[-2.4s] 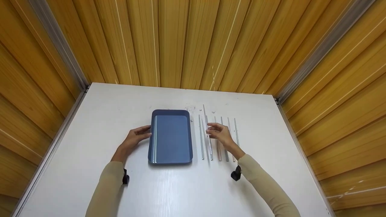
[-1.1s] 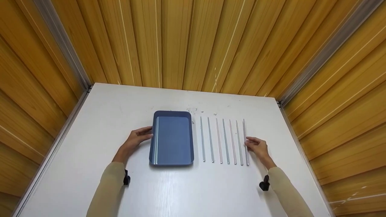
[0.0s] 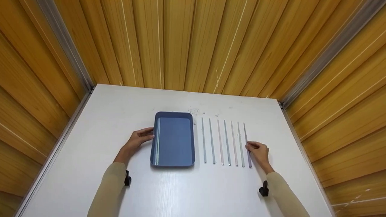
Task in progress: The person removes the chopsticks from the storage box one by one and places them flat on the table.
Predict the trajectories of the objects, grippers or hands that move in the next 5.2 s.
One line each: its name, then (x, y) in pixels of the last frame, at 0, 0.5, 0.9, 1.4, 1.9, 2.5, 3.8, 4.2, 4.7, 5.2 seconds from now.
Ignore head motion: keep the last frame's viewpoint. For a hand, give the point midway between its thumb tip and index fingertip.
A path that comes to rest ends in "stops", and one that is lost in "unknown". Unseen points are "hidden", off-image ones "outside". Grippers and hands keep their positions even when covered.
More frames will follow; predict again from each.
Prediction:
right hand: (251, 146) (253, 144) (241, 133) (211, 121) (186, 124) (168, 138) (162, 143) (164, 142) stops

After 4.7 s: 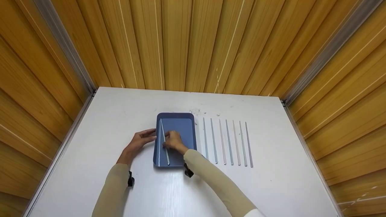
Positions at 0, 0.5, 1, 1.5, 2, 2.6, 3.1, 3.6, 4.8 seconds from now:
pale green chopstick: (165, 142) (166, 140) (167, 138) (170, 136) (173, 135) (184, 135) (192, 134) (210, 132) (250, 138)
right hand: (168, 142) (168, 141) (169, 140) (172, 138) (175, 136) (186, 135) (196, 134) (214, 134) (254, 139)

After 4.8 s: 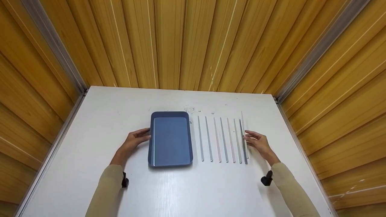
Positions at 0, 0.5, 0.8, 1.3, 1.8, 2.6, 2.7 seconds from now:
pale green chopstick: (245, 135) (250, 141) stops
right hand: (248, 136) (254, 142) (254, 142) (253, 143) (253, 143) (254, 137) (250, 134)

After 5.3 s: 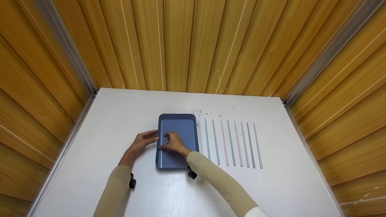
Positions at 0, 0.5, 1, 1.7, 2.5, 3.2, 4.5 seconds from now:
light blue chopstick: (162, 143) (164, 143) (166, 142) (169, 138) (173, 137) (183, 135) (216, 131)
right hand: (165, 144) (166, 145) (169, 143) (171, 139) (175, 137) (186, 136) (220, 134)

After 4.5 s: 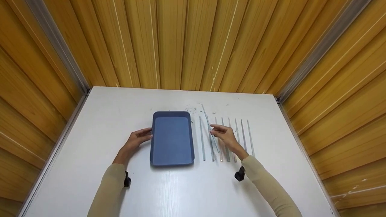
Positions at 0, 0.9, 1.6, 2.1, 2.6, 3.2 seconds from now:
light blue chopstick: (210, 128) (243, 130) (256, 139) stops
right hand: (214, 131) (248, 134) (260, 141) (262, 142) stops

